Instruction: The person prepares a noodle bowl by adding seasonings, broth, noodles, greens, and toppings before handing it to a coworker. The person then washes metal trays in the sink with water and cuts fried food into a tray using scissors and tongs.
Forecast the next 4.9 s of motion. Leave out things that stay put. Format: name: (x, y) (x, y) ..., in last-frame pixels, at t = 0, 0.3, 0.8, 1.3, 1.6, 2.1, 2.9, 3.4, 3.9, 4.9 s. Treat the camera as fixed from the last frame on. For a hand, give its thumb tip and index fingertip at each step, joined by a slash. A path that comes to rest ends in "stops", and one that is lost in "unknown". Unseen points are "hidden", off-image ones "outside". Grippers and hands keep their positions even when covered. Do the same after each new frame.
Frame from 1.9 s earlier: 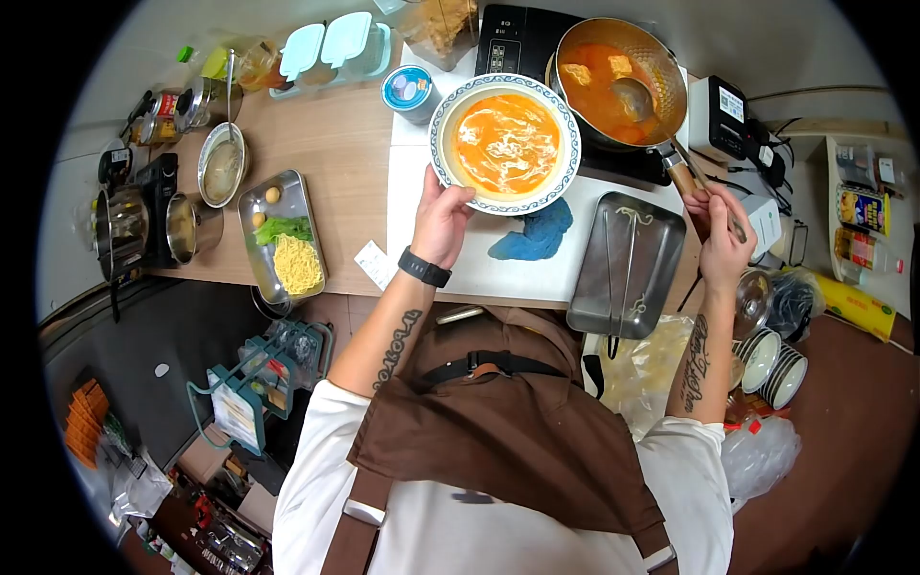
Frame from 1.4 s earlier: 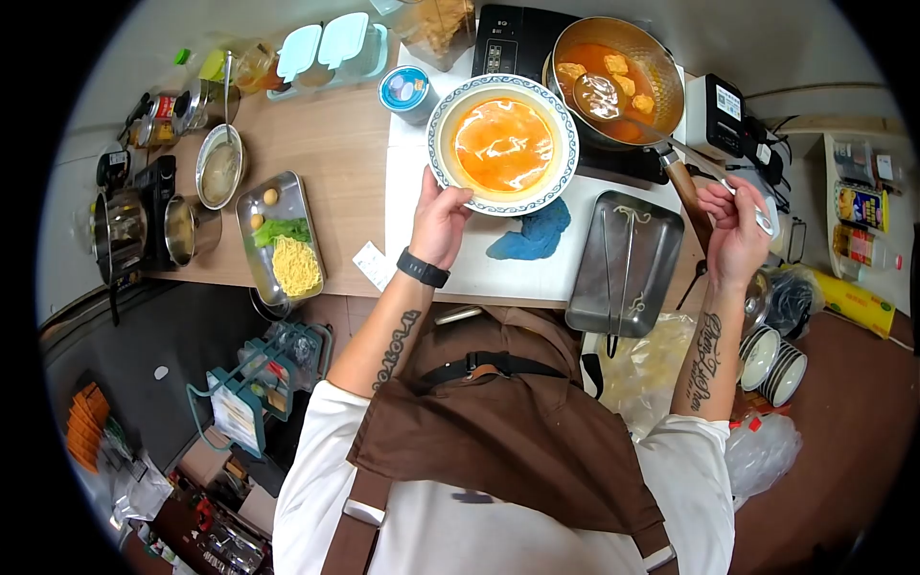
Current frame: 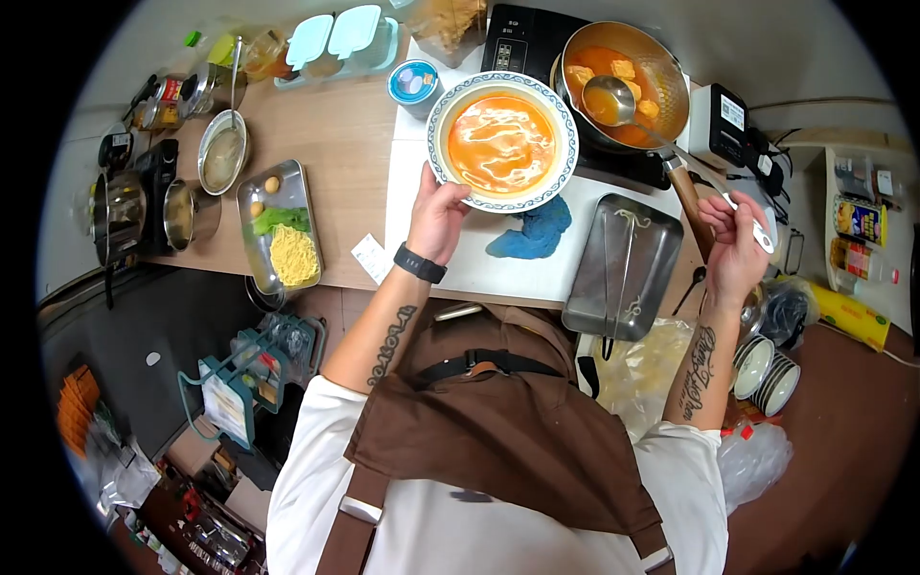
patterned ceramic bowl: (502, 142) (502, 144) (471, 170) (439, 209) (441, 201) stops
steel soup ladle: (668, 147) (632, 148) (657, 134) (641, 148) stops
metal tongs: (618, 276) (618, 276) (618, 276) (618, 276) (627, 276) (475, 209) (479, 207) (489, 214) (499, 231) (480, 232)
left hand: (464, 186)/(455, 151) (465, 188)/(454, 153) (431, 222)/(414, 182) (413, 255)/(402, 223) (398, 250)/(397, 221) (328, 291)/(328, 274) (309, 295)/(310, 282) (377, 343)/(379, 321) (382, 340)/(388, 330) (252, 273)/(257, 269)
right hand: (744, 205)/(732, 191) (710, 220)/(698, 200) (728, 217)/(716, 197) (628, 270)/(640, 260) (617, 323)/(633, 321) (493, 250)/(496, 226) (495, 252)/(503, 227) (498, 254)/(506, 231) (502, 263)/(509, 236) (488, 271)/(491, 245)

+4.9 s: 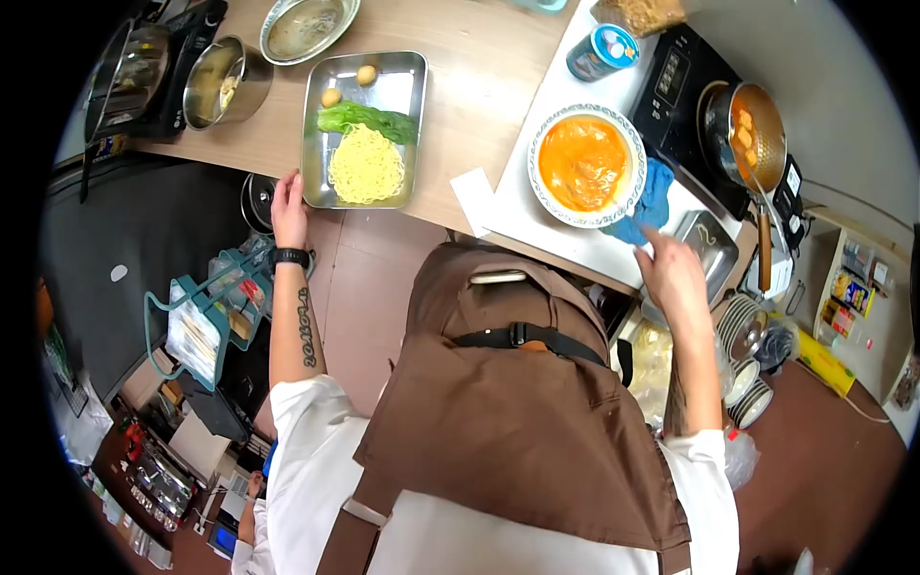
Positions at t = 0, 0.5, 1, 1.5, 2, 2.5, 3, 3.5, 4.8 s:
metal tongs: (621, 208) (620, 200) (617, 195) (621, 193) (640, 212) (645, 217) (622, 209) (566, 177) (672, 231)
rectangular steel tray: (364, 131) (364, 139) (369, 143) (393, 137) (433, 141) (458, 132) (482, 126) (500, 114) (462, 116)
portion of yellow noodles: (365, 165) (375, 175) (392, 180) (416, 170) (444, 179) (464, 171) (488, 167) (512, 154) (588, 181)
green lettuce leaf: (367, 121) (369, 130) (366, 130) (389, 120) (426, 127) (450, 117) (478, 110) (495, 97) (454, 100)
round fish ball: (367, 75) (355, 87) (317, 98) (331, 90) (385, 79) (483, 49) (508, 46) (549, 87) (497, 76)
round fish ball: (332, 98) (327, 114) (310, 130) (327, 119) (366, 115) (386, 105) (412, 90) (442, 72) (398, 82)
left hand: (297, 177)/(300, 174) (315, 187)/(320, 180) (324, 219)/(326, 200) (343, 212)/(348, 198) (371, 211)/(372, 193) (391, 198)/(392, 182) (424, 193)/(419, 173) (441, 180)/(433, 163) (405, 182)/(402, 168)
right hand: (643, 250)/(647, 227) (641, 242)/(646, 221) (641, 245)/(648, 224) (652, 244)/(658, 222) (661, 249)/(668, 229) (662, 245)/(666, 226) (676, 250)/(672, 225) (624, 214)/(610, 215) (708, 268)/(709, 242)

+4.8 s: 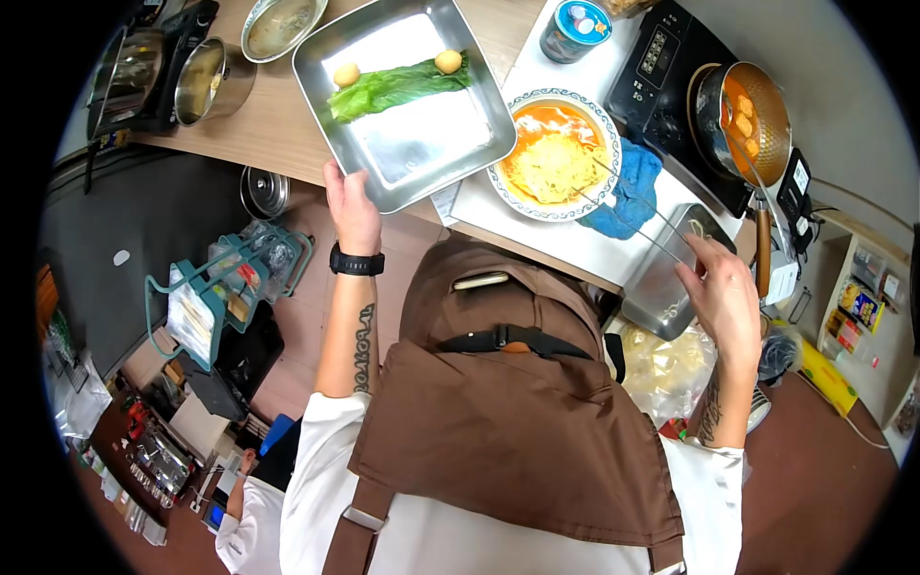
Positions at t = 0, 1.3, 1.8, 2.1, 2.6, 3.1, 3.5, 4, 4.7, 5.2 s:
metal tongs: (643, 223) (631, 202) (593, 188) (640, 196) (618, 198) (625, 202) (594, 175) (639, 213) (518, 151) (515, 152)
rectangular steel tray: (404, 103) (375, 118) (373, 120) (369, 117) (373, 115) (380, 112) (380, 110) (392, 112) (457, 148) (449, 146)
portion of yellow noodles: (553, 167) (554, 152) (558, 153) (560, 154) (551, 146) (551, 146) (547, 145) (545, 154) stops
green lettuce leaf: (398, 88) (370, 98) (368, 100) (365, 97) (369, 95) (376, 95) (376, 97) (386, 106) (446, 138) (435, 142)
round fish ball: (448, 60) (411, 65) (409, 69) (403, 64) (410, 63) (418, 62) (420, 65) (434, 76) (517, 130) (512, 139)
round fish ball: (346, 75) (319, 92) (318, 95) (313, 94) (318, 90) (324, 89) (323, 93) (333, 94) (414, 104) (445, 98)
left hand: (357, 172)/(356, 158) (335, 185)/(331, 165) (333, 187)/(328, 167) (329, 185)/(325, 163) (331, 181)/(328, 162) (338, 182)/(337, 165) (335, 183)/(333, 163) (346, 189)/(344, 171) (392, 218)/(389, 193) (384, 220)/(380, 195)
right hand: (686, 266)/(689, 237) (674, 248)/(678, 222) (630, 221)/(630, 207) (686, 246)/(687, 235) (677, 254)/(680, 231) (661, 226)/(662, 215) (639, 227)/(642, 204) (678, 247)/(679, 228) (592, 187)/(586, 163) (585, 180)/(579, 162)

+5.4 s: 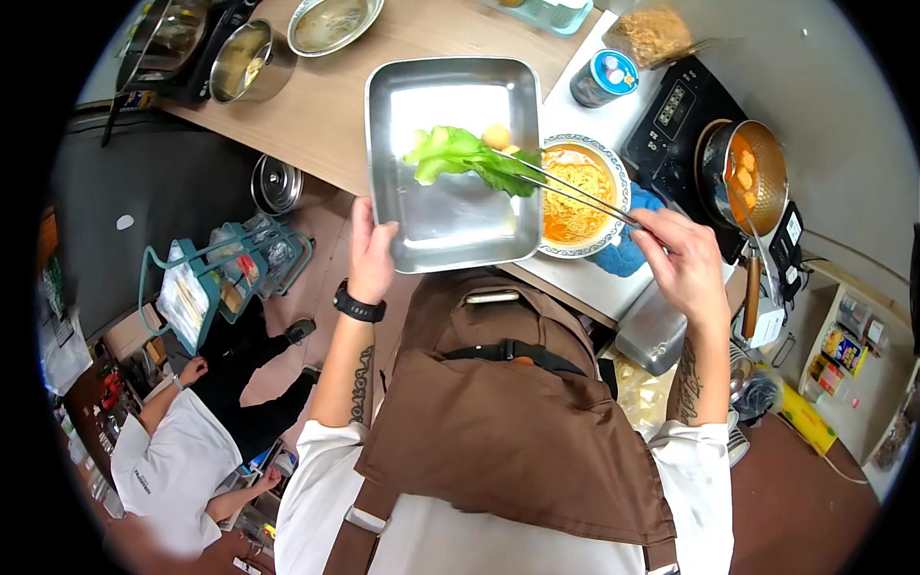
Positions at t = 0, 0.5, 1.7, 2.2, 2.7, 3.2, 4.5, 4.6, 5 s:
patterned ceramic bowl: (572, 196) (572, 196) (572, 196) (572, 196) (572, 196) (572, 196) (595, 200) (605, 199) (605, 190)
metal tongs: (572, 193) (625, 193) (612, 209) (577, 170) (558, 243) (582, 233) (778, 218) (782, 221) (775, 224)
rectangular steel tray: (454, 164) (416, 153) (401, 137) (425, 147) (429, 146) (392, 136) (411, 118) stops
portion of yellow noodles: (574, 197) (574, 197) (574, 197) (574, 197) (574, 197) (574, 197) (665, 224) (678, 224) (673, 214)
green lettuce leaf: (471, 160) (578, 167) (578, 170) (576, 166) (576, 166) (576, 166) (624, 177) (635, 175) (631, 167)
round fish ball: (512, 152) (471, 181) (456, 164) (485, 213) (484, 205) (537, 197) (548, 209) (556, 206) (559, 198)
round fish ball: (497, 138) (458, 117) (445, 105) (514, 125) (531, 175) (531, 175) (560, 182) (569, 181) (570, 175)
left hand: (391, 224)/(390, 204) (361, 213)/(362, 196) (345, 198)/(347, 177) (362, 204)/(364, 184) (369, 201)/(369, 182) (340, 194)/(342, 179) (541, 233)/(539, 187) (552, 234)/(549, 186) (555, 225)/(550, 178)
right hand: (639, 234)/(635, 217) (666, 232)/(667, 216) (643, 260)/(651, 242) (629, 228)/(634, 209) (609, 276)/(614, 258) (627, 279)/(632, 264) (794, 254)/(794, 249) (798, 260)/(797, 254) (793, 266)/(794, 260)

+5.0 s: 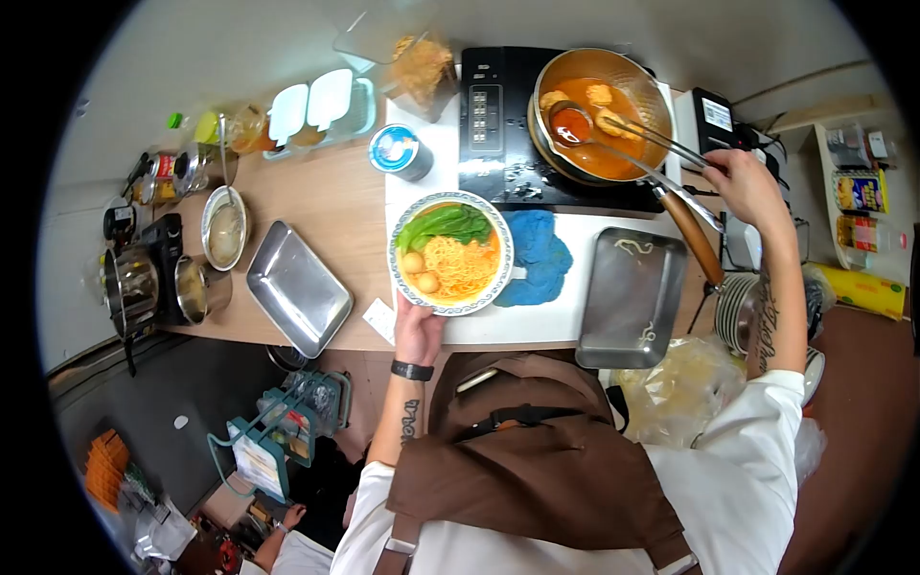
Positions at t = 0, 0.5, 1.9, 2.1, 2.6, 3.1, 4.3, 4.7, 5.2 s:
patterned ceramic bowl: (450, 253) (449, 255) (493, 201) (490, 194) (485, 191) (479, 188) (488, 187) (486, 190) (476, 206)
metal tongs: (658, 141) (650, 141) (595, 204) (556, 244) (609, 105) (591, 209) (679, 138) (662, 134) (617, 109)
portion of yellow noodles: (459, 263) (452, 265) (500, 218) (497, 202) (493, 194) (478, 190) (483, 187) (480, 189) (466, 205)
green lettuce leaf: (444, 224) (436, 230) (485, 166) (484, 160) (483, 155) (473, 153) (484, 151) (482, 155) (465, 167)
round fish ball: (427, 282) (429, 283) (460, 230) (455, 223) (450, 221) (445, 218) (448, 218) (448, 219) (438, 236)
round fish ball: (413, 263) (412, 265) (444, 203) (440, 196) (437, 192) (430, 191) (437, 189) (436, 191) (424, 207)
tofu puff: (608, 122) (602, 128) (506, 187) (484, 230) (483, 224) (477, 220) (479, 224) (479, 226) (469, 244)
tofu puff: (553, 101) (553, 101) (553, 101) (553, 101) (553, 99) (518, 211) (514, 220) (513, 220) (508, 237)
tofu puff: (599, 95) (599, 95) (599, 95) (599, 95) (599, 95) (599, 95) (527, 193) (527, 195) (524, 212)
tofu puff: (631, 131) (631, 131) (631, 131) (631, 131) (631, 131) (631, 131) (632, 129) (597, 120) (528, 191)
left hand: (431, 308)/(414, 268) (435, 307)/(415, 271) (462, 262)/(440, 211) (459, 255)/(438, 204) (452, 248)/(435, 201) (447, 244)/(429, 199) (451, 248)/(439, 200) (451, 249)/(436, 202) (440, 269)/(425, 216)
right hand: (710, 169)/(712, 160) (700, 168)/(703, 158) (674, 228)/(670, 216) (632, 259)/(624, 246) (663, 121)/(665, 122) (661, 223)/(658, 214) (732, 160)/(733, 152) (735, 162)/(730, 154) (682, 156)/(682, 138)

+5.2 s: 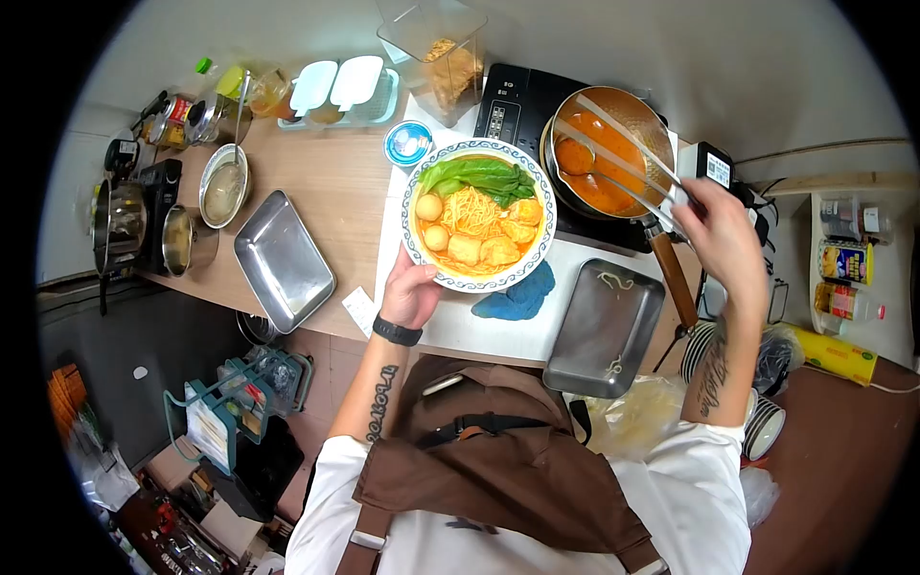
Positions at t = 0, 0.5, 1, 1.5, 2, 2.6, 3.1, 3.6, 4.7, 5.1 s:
patterned ceramic bowl: (479, 216) (325, 308) (183, 380) (153, 374) (130, 344) (125, 333) (121, 324) (121, 321) (113, 334) (120, 338)
portion of yellow noodles: (471, 213) (319, 306) (182, 380) (153, 374) (130, 345) (125, 334) (120, 324) (120, 321) hidden hidden
green lettuce leaf: (479, 177) (310, 273) (171, 362) (144, 361) (125, 333) (119, 322) (115, 313) (114, 311) (106, 334) (111, 330)
round fish ball: (436, 237) (308, 339) (188, 401) (159, 395) (134, 366) (128, 356) (124, 347) (125, 343) (120, 353) (127, 359)
round fish ball: (430, 207) (291, 314) (178, 389) (152, 388) (129, 360) (124, 348) (119, 339) (120, 337) (114, 348) (121, 354)
tofu puff: (464, 250) (331, 341) (194, 400) (161, 390) (136, 360) (130, 349) (126, 340) (127, 337) (120, 346) (127, 351)
tofu puff: (499, 252) (373, 325) (208, 386) (169, 376) (142, 347) (138, 334) (135, 324) (136, 319) (130, 321) (136, 328)
tofu puff: (519, 230) (371, 305) (198, 370) (158, 364) (134, 332) (129, 321) (126, 311) (127, 306) (118, 312) (125, 317)
tofu puff: (526, 211) (378, 279) (196, 356) (160, 349) (138, 320) (133, 309) (130, 299) (128, 294) (116, 301) (123, 306)
long steel serving ladle: hidden hidden hidden (85, 273) (75, 251) (80, 259) (85, 247) (76, 251) (90, 316) (79, 261)
scoop of braised meat: hidden hidden hidden hidden hidden hidden (91, 273) (83, 274) (102, 344) (118, 335)
left hand: (433, 269)/(426, 216) (309, 370)/(303, 323) (194, 420)/(185, 392) (163, 410)/(159, 391) (133, 378)/(135, 361) (128, 368)/(130, 351) (123, 358)/(126, 340) (126, 356)/(127, 340) (121, 363)/(121, 349) (128, 370)/(128, 356)
right hand: (679, 205)/(682, 189) (525, 182)/(535, 137) (99, 303)/(86, 266) (76, 268)/(79, 260) (71, 250)/(73, 242) (69, 247)/(77, 247) (73, 229)/(80, 229) unknown

